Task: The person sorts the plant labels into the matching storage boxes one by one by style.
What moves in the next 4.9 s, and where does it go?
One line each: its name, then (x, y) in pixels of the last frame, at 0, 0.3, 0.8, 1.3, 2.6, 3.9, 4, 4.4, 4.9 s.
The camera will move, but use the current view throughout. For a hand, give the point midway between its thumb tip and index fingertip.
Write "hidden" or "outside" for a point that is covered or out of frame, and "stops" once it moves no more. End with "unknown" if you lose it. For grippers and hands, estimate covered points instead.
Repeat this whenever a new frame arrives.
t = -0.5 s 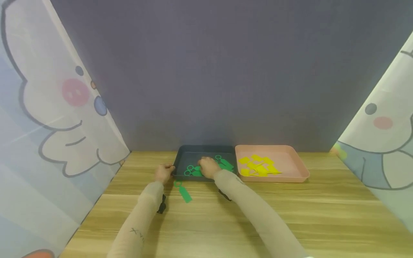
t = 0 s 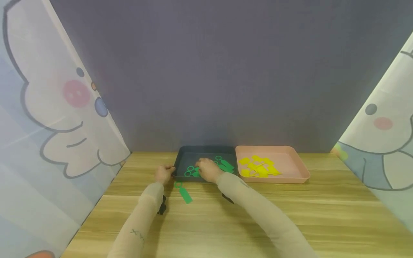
green plant label with ring: (185, 193) (185, 193) (185, 193) (182, 191) (183, 193) (199, 191) (200, 186) (203, 168) hidden
right hand: (195, 171) (191, 176) (186, 194) (181, 199) (184, 197) (198, 196) (200, 191) (203, 172) unknown

